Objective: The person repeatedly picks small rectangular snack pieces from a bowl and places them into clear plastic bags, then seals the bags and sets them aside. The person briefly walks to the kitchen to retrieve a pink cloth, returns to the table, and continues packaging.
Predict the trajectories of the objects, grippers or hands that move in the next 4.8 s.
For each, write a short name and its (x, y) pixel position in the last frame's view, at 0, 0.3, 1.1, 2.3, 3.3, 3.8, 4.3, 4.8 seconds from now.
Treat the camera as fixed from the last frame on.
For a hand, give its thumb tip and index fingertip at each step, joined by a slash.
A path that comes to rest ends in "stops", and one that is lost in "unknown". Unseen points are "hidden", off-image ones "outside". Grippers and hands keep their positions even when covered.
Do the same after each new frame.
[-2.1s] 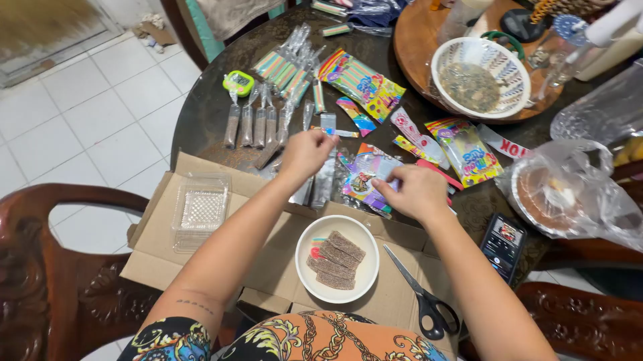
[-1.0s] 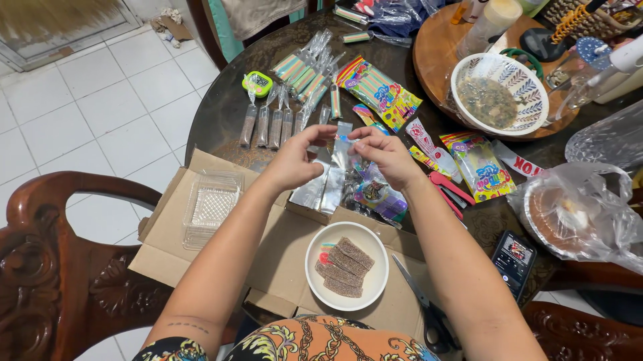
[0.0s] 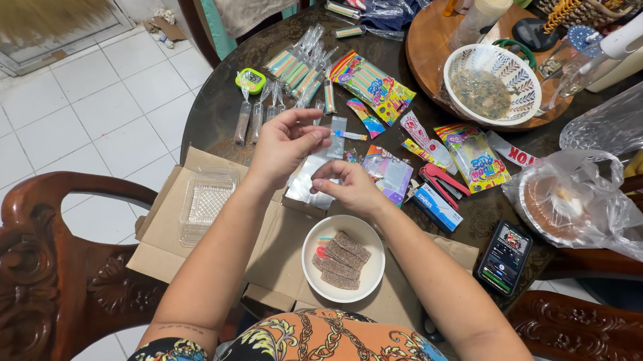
clear plastic sleeve bag: (311, 165) (296, 158) (321, 168) (325, 175) (328, 173) (341, 180) (350, 181) (350, 182)
brown sugared candy strip: (352, 246) (352, 246) hidden hidden (343, 240) (384, 185) (386, 166) (371, 165)
left hand: (319, 132)/(320, 113) (308, 124)/(289, 90) (333, 150)/(323, 112) (332, 161)/(325, 122) (332, 158)/(330, 128) (341, 175)/(348, 132) (352, 198)/(352, 135) (350, 203)/(355, 142)
right hand: (315, 185)/(314, 182) (351, 224)/(358, 212) (348, 252)/(352, 247) (344, 255)/(350, 251) (353, 244)/(353, 237) (405, 191)/(400, 182) (409, 168)/(401, 158) (393, 167)/(384, 159)

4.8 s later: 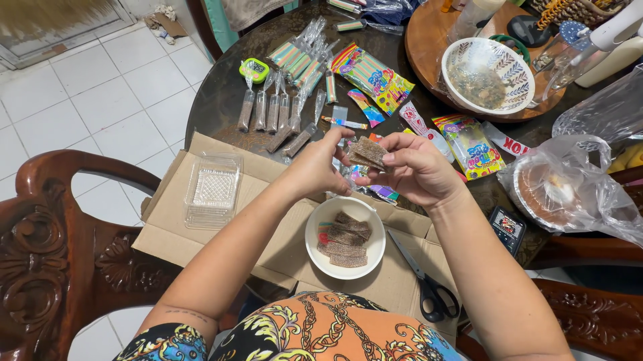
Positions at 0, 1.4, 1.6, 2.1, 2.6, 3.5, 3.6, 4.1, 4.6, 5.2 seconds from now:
clear plastic sleeve bag: (348, 173) (350, 172) (346, 174) (344, 180) (344, 181) (321, 180) (321, 180) (342, 180) (348, 182) (352, 185)
brown sugared candy strip: (369, 153) (396, 145) (397, 154) (392, 158) (393, 160) (344, 222) (344, 222) (380, 181) (380, 179) (377, 186)
left hand: (347, 194)/(352, 135) (343, 183)/(351, 159) (339, 180)/(348, 155) (342, 169)/(345, 167) (342, 174)/(347, 143) (327, 160)/(325, 154) (329, 162)/(325, 155) (334, 184)/(335, 156) (338, 184)/(343, 154) (343, 188)/(348, 160)
right hand: (390, 157)/(381, 149) (413, 156)/(401, 143) (415, 160)/(409, 151) (412, 163)/(405, 150) (416, 163)/(409, 151) (350, 234)/(351, 226) (349, 233)/(349, 221) (392, 185)/(388, 178) (391, 184)/(388, 177) (386, 191)/(387, 183)

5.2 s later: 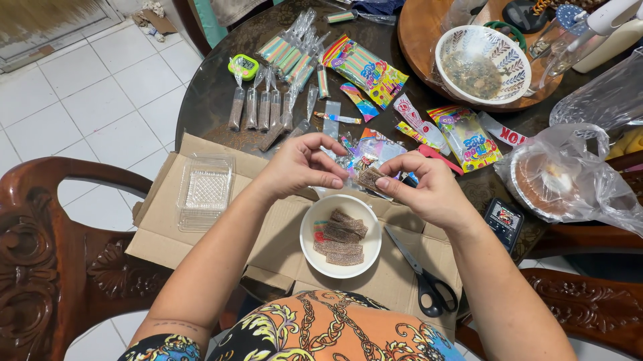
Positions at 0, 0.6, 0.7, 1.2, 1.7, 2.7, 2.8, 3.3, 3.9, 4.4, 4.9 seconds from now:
clear plastic sleeve bag: (347, 180) (352, 187) (353, 187) (356, 186) (355, 194) (355, 193) (354, 192) (335, 194) (294, 187) (299, 199) (330, 198)
brown sugared candy strip: (372, 180) (373, 179) (371, 180) (369, 185) (367, 195) (368, 189) (367, 188) (367, 186) (339, 221) (338, 221) (367, 201)
left hand: (337, 184)/(342, 155) (348, 180)/(349, 153) (347, 180)/(348, 153) (349, 182)/(345, 156) (345, 193)/(344, 169) (346, 192)/(343, 170) (346, 189)/(342, 168) (335, 186)/(332, 170) (285, 172)/(277, 158) (304, 181)/(298, 164) (318, 194)/(319, 169)
right hand: (381, 185)/(382, 177) (382, 181)/(380, 176) (380, 183)/(381, 177) (374, 196)/(376, 185) (376, 204)/(376, 194) (375, 196)/(381, 187) (376, 196)/(382, 188) (377, 194)/(380, 187) (351, 242)/(353, 230) (346, 238)/(346, 237) (377, 204)/(372, 193)

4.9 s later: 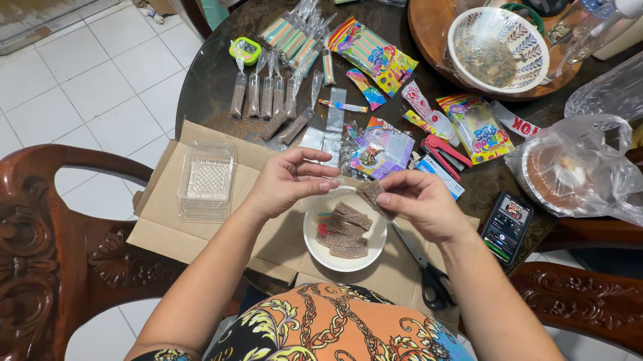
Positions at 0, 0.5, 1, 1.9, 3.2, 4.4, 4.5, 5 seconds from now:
clear plastic sleeve bag: (337, 191) (353, 192) (356, 194) (360, 198) (360, 207) (381, 168) (381, 163) (379, 158)
brown sugared candy strip: (374, 195) (381, 191) (384, 193) (379, 189) (373, 194) (392, 157) (391, 151) (384, 150)
left hand: (324, 185)/(327, 159) (341, 194)/(349, 158) (342, 193)/(351, 162) (356, 192)/(353, 168) (364, 200)/(375, 167) (393, 180)/(396, 128) (392, 174)/(392, 122) (390, 168)/(389, 109)
right hand: (384, 199)/(380, 187) (393, 194)/(393, 177) (392, 194)/(390, 179) (387, 192)/(386, 181) (380, 200)/(379, 187) (405, 158)/(403, 139) (402, 157)/(399, 140) (406, 149)/(397, 138)

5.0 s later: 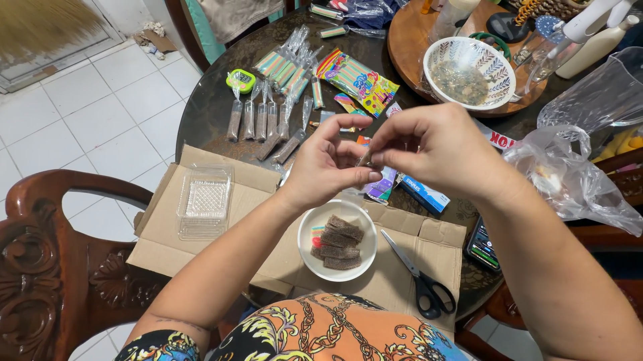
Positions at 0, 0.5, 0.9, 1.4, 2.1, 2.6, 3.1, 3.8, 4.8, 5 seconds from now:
clear plastic sleeve bag: (362, 167) (345, 155) (337, 160) (335, 165) (340, 150) (335, 153) (340, 152) (351, 184) (338, 184) (354, 170)
brown sugared candy strip: (366, 159) (351, 141) (337, 150) (335, 156) (340, 148) (333, 147) (340, 164) (351, 189) (333, 193) (347, 185)
left hand: (373, 176)/(368, 123) (357, 155)/(344, 99) (354, 159)/(346, 102) (337, 136)/(327, 80) (357, 126)/(359, 92) (349, 116)/(343, 98) (362, 135)/(349, 109) (336, 146)/(339, 130) (364, 161)/(332, 63) (347, 173)/(350, 122)
right hand: (385, 158)/(377, 148) (353, 220)/(357, 215) (394, 167)/(355, 136) (350, 228)/(351, 221) (342, 207)/(368, 158) (328, 209)/(323, 192) (340, 219)/(344, 152) (343, 176)/(323, 178) (361, 157)/(386, 148) (358, 151)/(382, 146)

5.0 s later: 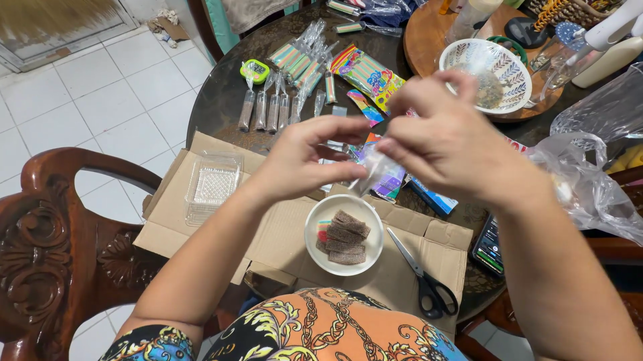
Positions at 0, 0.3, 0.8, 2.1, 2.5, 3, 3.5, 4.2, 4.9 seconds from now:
clear plastic sleeve bag: (370, 170) (390, 168) (377, 171) (372, 160) (375, 150) (405, 126) (416, 108) (349, 149) (361, 144)
brown sugared candy strip: (362, 185) (377, 184) (370, 181) (357, 182) hidden hidden hidden (360, 178) (354, 183)
left hand: (360, 173)/(367, 123) (340, 211)/(330, 208) (347, 194)/(348, 170) (375, 156)/(390, 138) (384, 139)/(383, 153) (378, 154)/(392, 161) (379, 143)/(370, 152) (353, 136)/(347, 137) (360, 162)/(352, 157)
right hand: (375, 151)/(398, 148) (420, 135)/(440, 131) (392, 153)/(412, 153) (382, 119)/(400, 126) (378, 120)/(401, 136) (443, 74)/(436, 118) (494, 124)/(443, 147) (352, 206)/(371, 179) (336, 192)/(380, 151)

